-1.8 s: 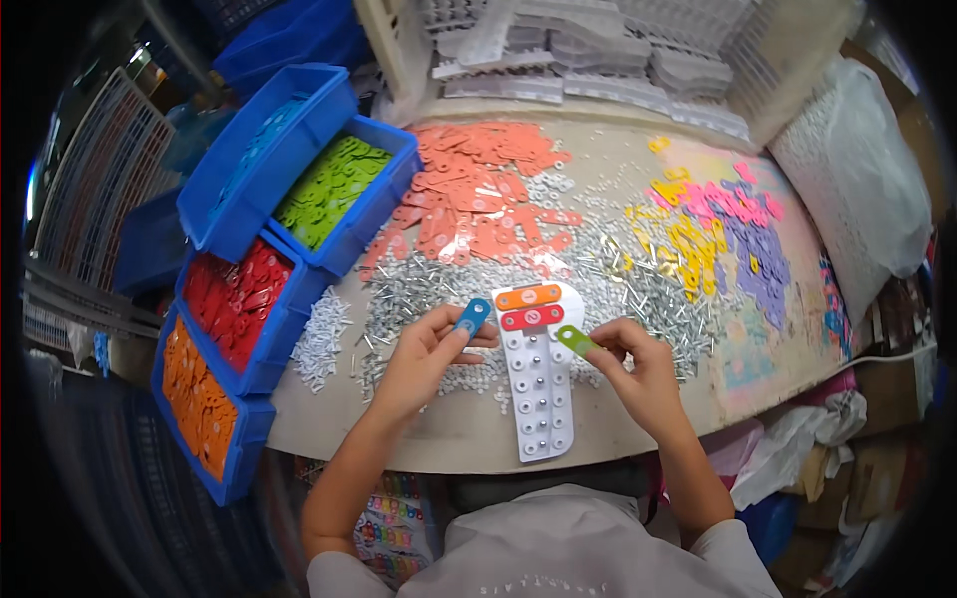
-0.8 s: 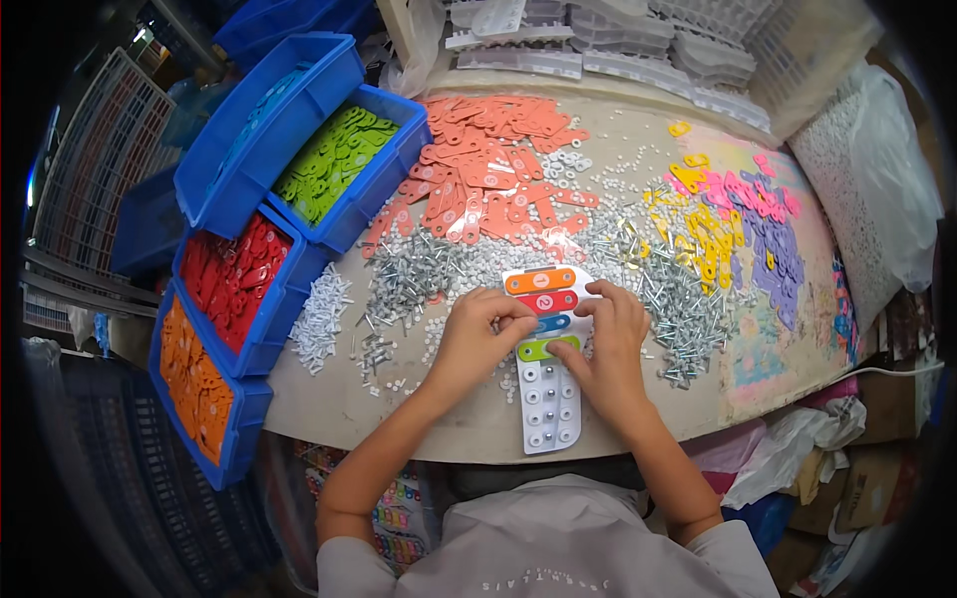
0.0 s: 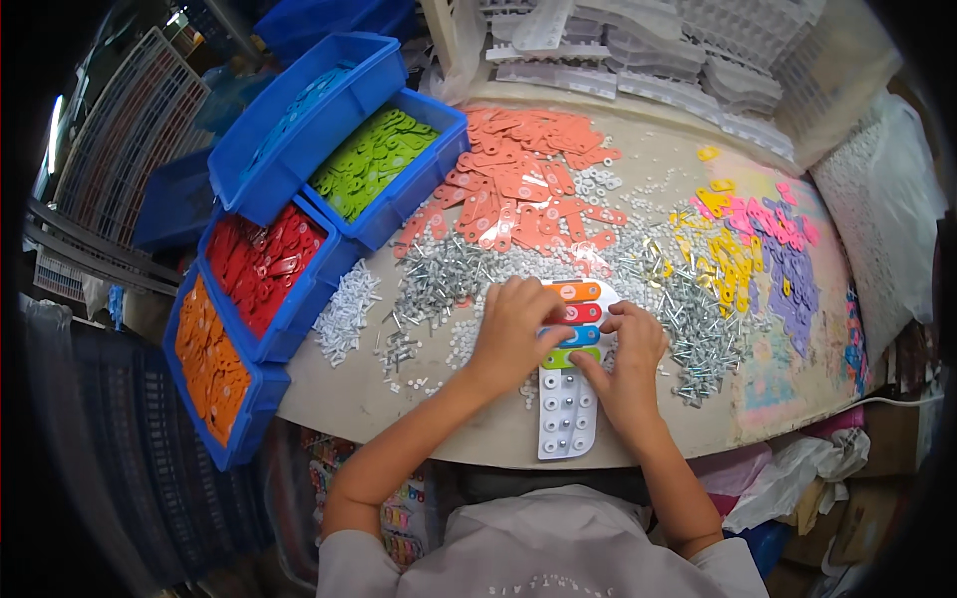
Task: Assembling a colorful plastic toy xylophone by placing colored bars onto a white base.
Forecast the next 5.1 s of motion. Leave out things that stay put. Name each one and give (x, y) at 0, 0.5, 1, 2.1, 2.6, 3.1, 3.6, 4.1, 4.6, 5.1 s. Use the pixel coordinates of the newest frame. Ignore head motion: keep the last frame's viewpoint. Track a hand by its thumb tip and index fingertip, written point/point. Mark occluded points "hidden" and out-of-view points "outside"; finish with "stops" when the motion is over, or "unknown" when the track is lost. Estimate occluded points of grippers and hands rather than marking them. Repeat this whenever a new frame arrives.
salmon xylophone bar: hidden hidden hidden (513, 227) (515, 278) (538, 344) (568, 377) stops
yellow xylophone bar: hidden hidden hidden (678, 291) (652, 344) (620, 376) (622, 403) (594, 394) (566, 403) (564, 403)
left hand: (563, 323)/(553, 312) (582, 266)/(559, 256) (572, 265)/(562, 251) (509, 230)/(507, 232) (516, 281)/(519, 286) (534, 352)/(541, 346) (581, 382)/(566, 377) (536, 374)/(522, 356) (546, 401)/(524, 361) (525, 422)/(508, 391)
right hand: (578, 359)/(605, 327) (611, 348)/(627, 339) (666, 268)/(671, 264) (683, 300)/(683, 297) (665, 359)/(670, 346) (635, 381)/(642, 363) (632, 408)/(623, 359) (611, 395)/(619, 390) (581, 398)/(600, 400) (741, 280)/(742, 275)

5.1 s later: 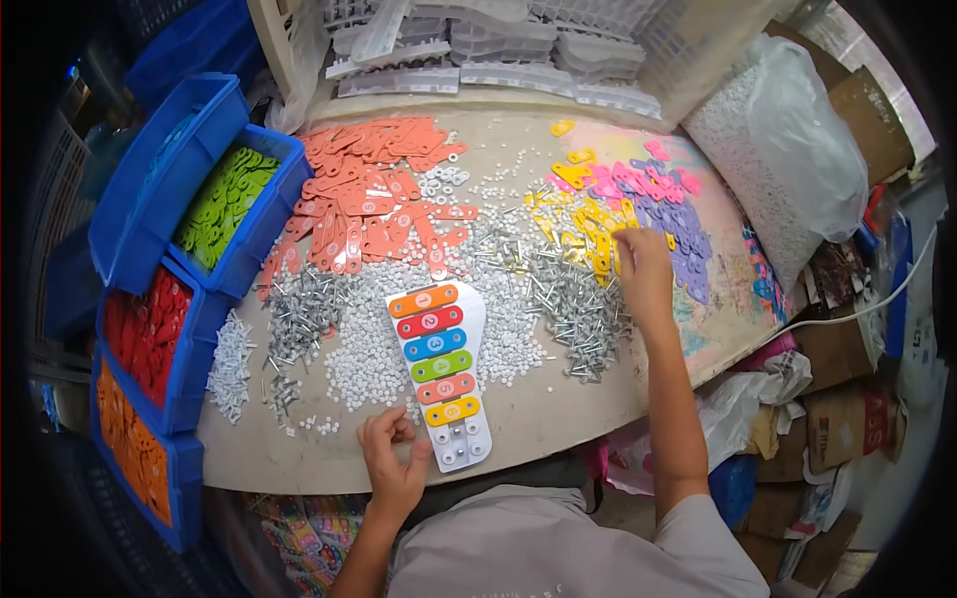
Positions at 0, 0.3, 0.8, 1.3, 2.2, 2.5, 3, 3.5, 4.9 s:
pink xylophone bar: hidden hidden hidden (647, 185) (458, 431) stops
purple xylophone bar: hidden hidden hidden hidden hidden hidden (638, 245) (603, 320) (476, 448)
left hand: (425, 436)/(400, 410) (406, 424)/(393, 407) (405, 421)/(394, 408) (409, 421)/(400, 405) (441, 437)/(411, 403) (430, 438)/(407, 409) (427, 431)/(410, 408) (423, 435)/(405, 413) (460, 447)/(439, 424)
right hand: (618, 246)/(619, 241) (616, 225)/(621, 222) (613, 194)/(616, 185) (634, 197)/(637, 195) (479, 424)/(503, 413) (626, 278)/(632, 277) (635, 265)/(644, 265) (612, 331)/(615, 335) (499, 438)/(519, 434)

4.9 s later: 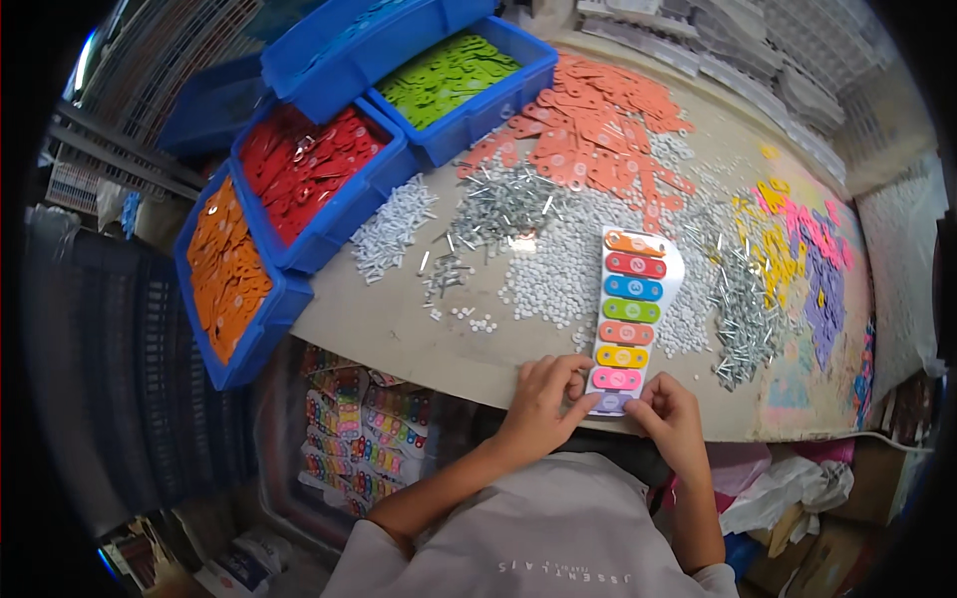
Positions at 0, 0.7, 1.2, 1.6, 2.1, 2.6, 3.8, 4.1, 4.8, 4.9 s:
small white peg: hidden hidden hidden hidden (691, 254) (662, 245) (664, 253) stops
small white peg: hidden hidden hidden hidden hidden hidden hidden hidden (572, 257) (601, 258)
small white peg: hidden hidden hidden hidden hidden hidden hidden hidden (752, 288) (705, 282)
left hand: (592, 396)/(587, 366) (385, 259)/(382, 252) (389, 258)/(388, 258) (503, 294)/(504, 288) (590, 243)/(591, 249) (611, 232)/(609, 237) (458, 200)/(453, 200) (421, 222)/(419, 219) (553, 254)/(551, 248) (582, 260)/(582, 259)
right hand: (627, 402)/(645, 407) (634, 390)/(635, 397) (786, 347)/(788, 345) (772, 334)/(777, 338) (694, 263)/(698, 255) (664, 245)/(673, 243) (796, 301)/(800, 293) (785, 329)/(788, 320) (747, 298)/(747, 293) (700, 295)/(701, 290)

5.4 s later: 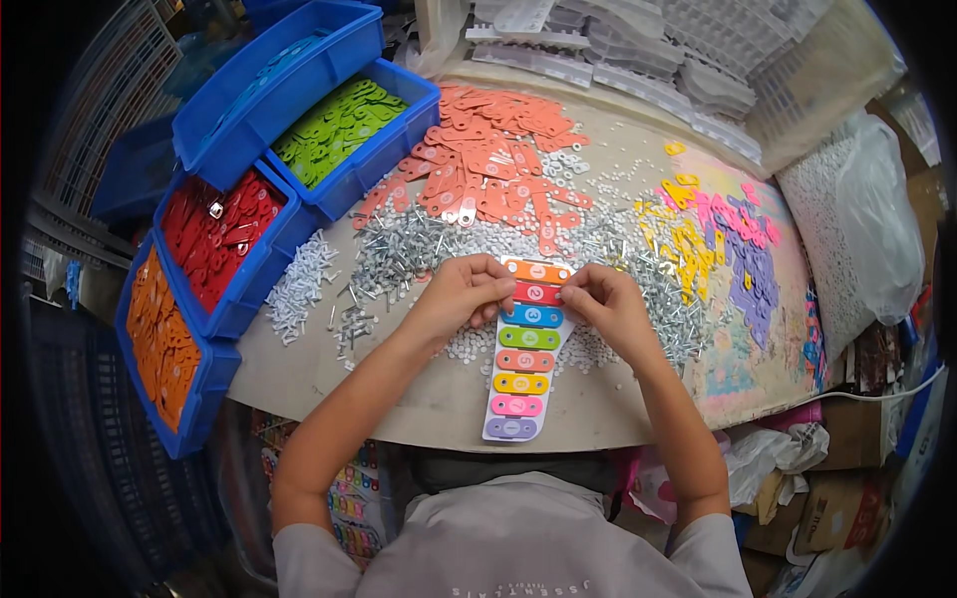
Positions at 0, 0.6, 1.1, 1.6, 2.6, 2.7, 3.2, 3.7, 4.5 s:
small white peg: hidden hidden hidden hidden (580, 311) (569, 314) (560, 319) stops
left hand: (512, 282)/(510, 283) (530, 285)/(506, 277) (531, 289)/(506, 280) (341, 259)/(336, 257) (507, 318)/(512, 317) (508, 318)/(513, 317) (511, 317)/(512, 318) (518, 318)/(500, 292) (452, 290)/(443, 276)
right hand: (565, 289)/(568, 292) (555, 292)/(576, 283) (560, 296)/(577, 279) (732, 322)/(736, 309) (590, 320)/(592, 308) (576, 319)/(580, 312) (564, 323)/(574, 316) (557, 323)/(578, 285) (601, 317)/(616, 285)

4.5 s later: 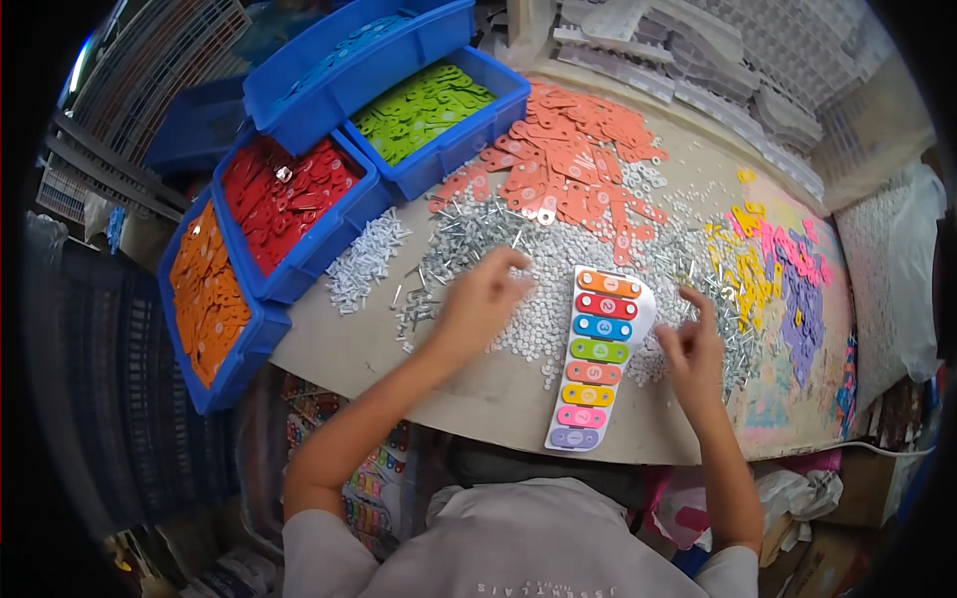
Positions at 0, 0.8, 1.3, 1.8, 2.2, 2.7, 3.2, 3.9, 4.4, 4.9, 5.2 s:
small white peg: hidden hidden (541, 349) (583, 343) stops
small white peg: hidden hidden (774, 355) (634, 354) (624, 351) stops
small white peg: hidden hidden hidden hidden hidden hidden hidden hidden (671, 376) (621, 377) (615, 376)
left hand: (522, 284)/(514, 269) (383, 233)/(380, 227) (518, 349)/(520, 341) (567, 346)/(569, 344) (581, 339)/(570, 320) (588, 348)/(579, 329) (436, 236)/(431, 228) (468, 297)/(466, 291) (547, 373)/(554, 367) (566, 372)/(566, 370) (574, 366)/(560, 335)
right hand: (662, 332)/(680, 302) (771, 363)/(774, 362) (762, 358)/(758, 364) (624, 361)/(626, 369) (623, 352)/(628, 364) (618, 350)/(614, 350) (656, 356)/(658, 354) (768, 352)/(772, 351) (671, 374)/(670, 379) (616, 380)/(618, 389) (610, 374)/(618, 383)

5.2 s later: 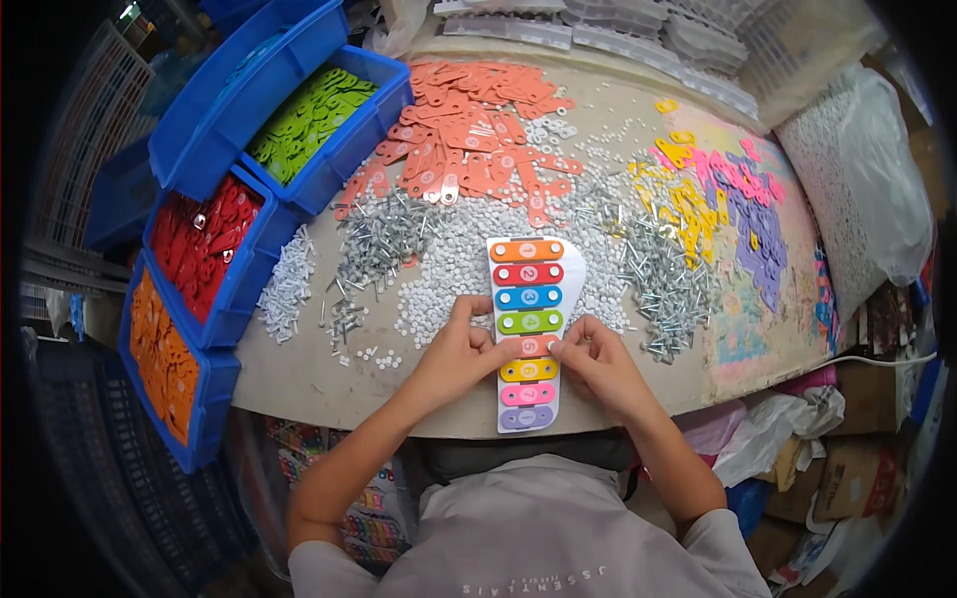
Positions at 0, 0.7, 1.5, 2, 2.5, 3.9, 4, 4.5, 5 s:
small white peg: hidden hidden hidden hidden (499, 382) (519, 372) (522, 371) (519, 370) (510, 367)
small white peg: hidden hidden hidden hidden (613, 331) (556, 371) (559, 372) (557, 368) (548, 365)
left hand: (515, 342)/(495, 314) (536, 342)/(522, 311) (303, 244)/(302, 239) (324, 259)/(323, 249) (492, 387)/(495, 379) (525, 367)/(506, 328) (529, 367)/(511, 328) (524, 367)/(509, 326) (294, 290)/(291, 285)
right hand: (555, 343)/(567, 350) (553, 338)/(557, 359) (601, 348)/(606, 349) (730, 279)/(732, 280) (630, 335)/(628, 328) (552, 376)/(563, 364) (553, 376)/(564, 363) (554, 367)/(565, 360) (608, 356)/(607, 351)

